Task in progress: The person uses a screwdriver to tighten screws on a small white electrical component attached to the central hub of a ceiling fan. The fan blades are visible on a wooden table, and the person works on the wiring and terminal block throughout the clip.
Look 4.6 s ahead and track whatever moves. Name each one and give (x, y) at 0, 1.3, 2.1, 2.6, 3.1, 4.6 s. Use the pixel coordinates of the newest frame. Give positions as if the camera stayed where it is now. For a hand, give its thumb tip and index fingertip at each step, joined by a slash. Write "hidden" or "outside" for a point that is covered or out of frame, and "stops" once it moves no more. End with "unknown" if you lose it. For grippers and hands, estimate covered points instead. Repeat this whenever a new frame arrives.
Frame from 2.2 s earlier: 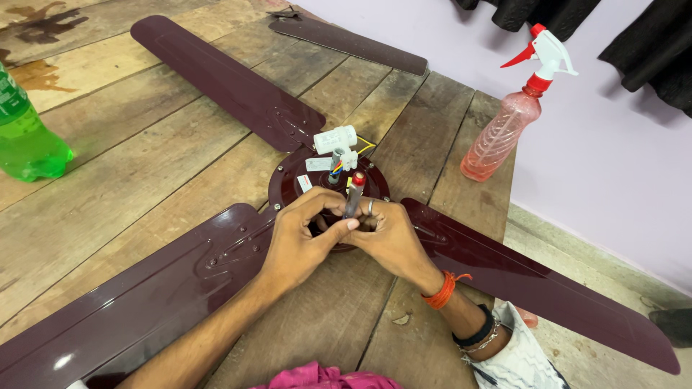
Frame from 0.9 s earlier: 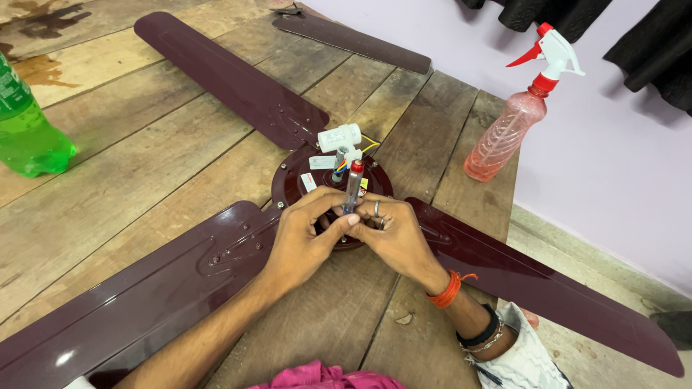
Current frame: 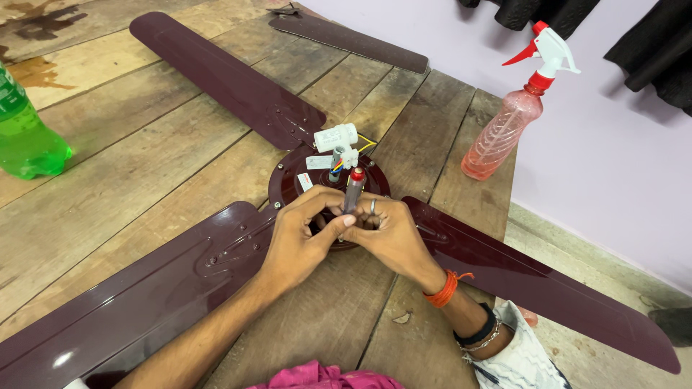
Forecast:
right hand: (341, 229)/(342, 220) (338, 230)/(354, 229) (339, 232)/(342, 225) (338, 231)/(348, 230) (339, 235)/(340, 223) (347, 228)/(347, 225)

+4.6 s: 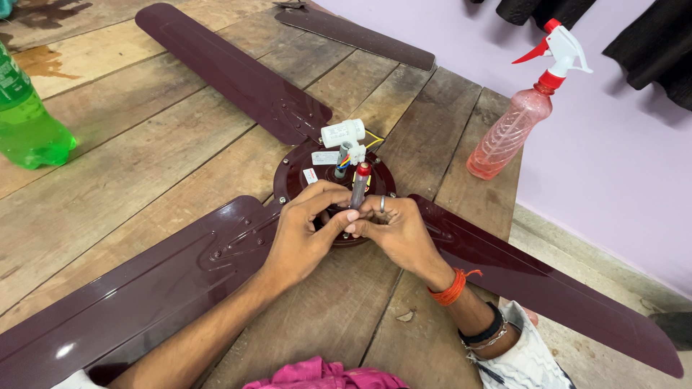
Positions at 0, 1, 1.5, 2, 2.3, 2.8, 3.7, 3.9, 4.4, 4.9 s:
left hand: (353, 215)/(355, 199) (353, 214)/(355, 200) (356, 215)/(353, 198) (354, 217)/(353, 200) (354, 215)/(349, 203) (355, 218)/(353, 203) (358, 221)/(344, 209) (356, 221)/(344, 208) (354, 220)/(342, 210) (355, 217)/(348, 204)

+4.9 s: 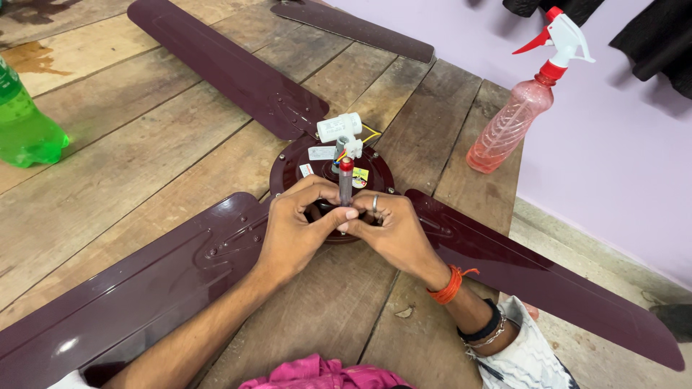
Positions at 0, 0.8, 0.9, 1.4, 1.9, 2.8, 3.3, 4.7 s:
red-capped tester screwdriver: (345, 190) (350, 188) (351, 187) (353, 187) (354, 190) (349, 192) (346, 220) (347, 215)
left hand: (352, 212)/(345, 199) (349, 210)/(344, 199) (351, 212)/(351, 195) (351, 211)/(350, 193) (352, 211)/(350, 196) (352, 209)/(349, 192) (349, 207)/(350, 191) (352, 214)/(354, 188)
right hand: (344, 225)/(346, 216) (343, 222)/(345, 216) (343, 220)/(347, 219) (345, 220)/(346, 214) (344, 220)/(348, 219) (342, 227)/(343, 215) (342, 224)/(339, 204) (341, 228)/(337, 206)

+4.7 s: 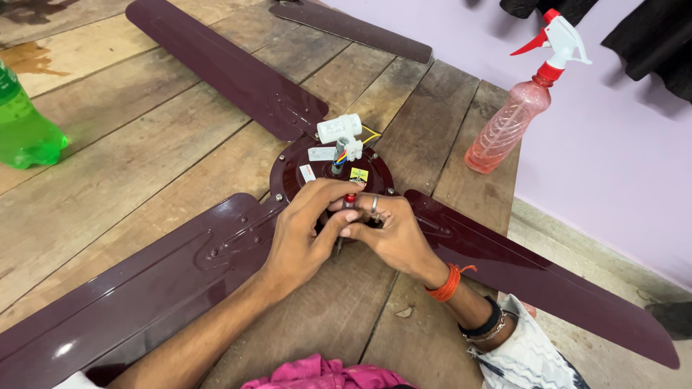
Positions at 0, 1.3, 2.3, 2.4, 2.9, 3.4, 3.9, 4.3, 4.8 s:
red-capped tester screwdriver: (346, 216) (382, 191) (369, 188) (368, 188) (366, 186) (369, 186) (364, 194) (369, 194) (363, 193)
left hand: (351, 215)/(353, 189) (342, 200)/(351, 173) (333, 198)/(346, 183) (323, 192)/(338, 177) (299, 177)/(321, 166) (302, 179)/(325, 167) (301, 177)/(323, 165) (313, 181)/(330, 169) (328, 191)/(338, 178)
right hand: (340, 229)/(336, 207) (373, 190)/(382, 178) (358, 201)/(356, 175) (357, 202)/(354, 175) (358, 200)/(359, 157) (364, 198)/(370, 153) (356, 208)/(359, 184) (360, 206)/(364, 182) (355, 209)/(355, 185)

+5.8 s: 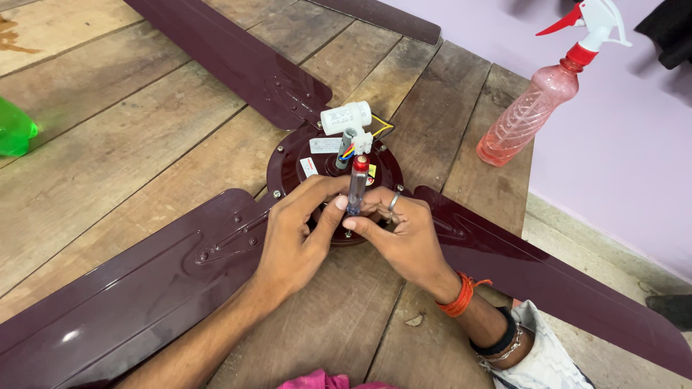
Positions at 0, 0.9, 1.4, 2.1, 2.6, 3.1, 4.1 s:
left hand: (344, 198)/(349, 180) (357, 215)/(353, 196) (357, 218)/(355, 198) (359, 217)/(354, 200) (363, 220)/(362, 196) (361, 218)/(351, 200) (364, 218)/(347, 202)
right hand: (349, 223)/(350, 208) (352, 216)/(346, 207) (350, 222)/(346, 206) (350, 224)/(347, 211) (348, 219)/(344, 204) (349, 220)/(358, 221) (349, 222)/(354, 216)

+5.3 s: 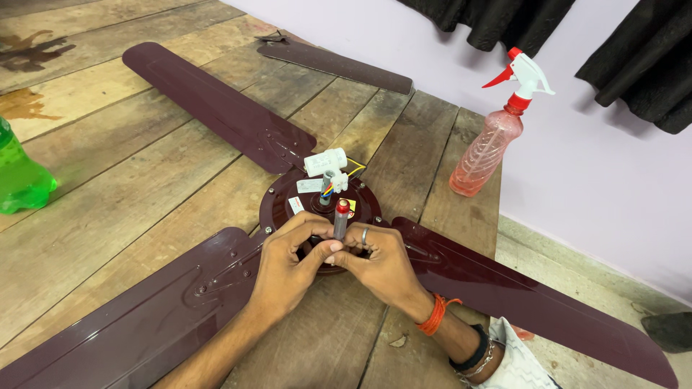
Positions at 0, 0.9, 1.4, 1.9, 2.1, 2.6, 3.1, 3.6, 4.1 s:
right hand: (330, 255)/(337, 252) (331, 252)/(330, 244) (334, 253)/(334, 247) (334, 251)/(335, 245) (332, 251)/(329, 244) (334, 250)/(339, 251) (333, 252)/(329, 239) stops

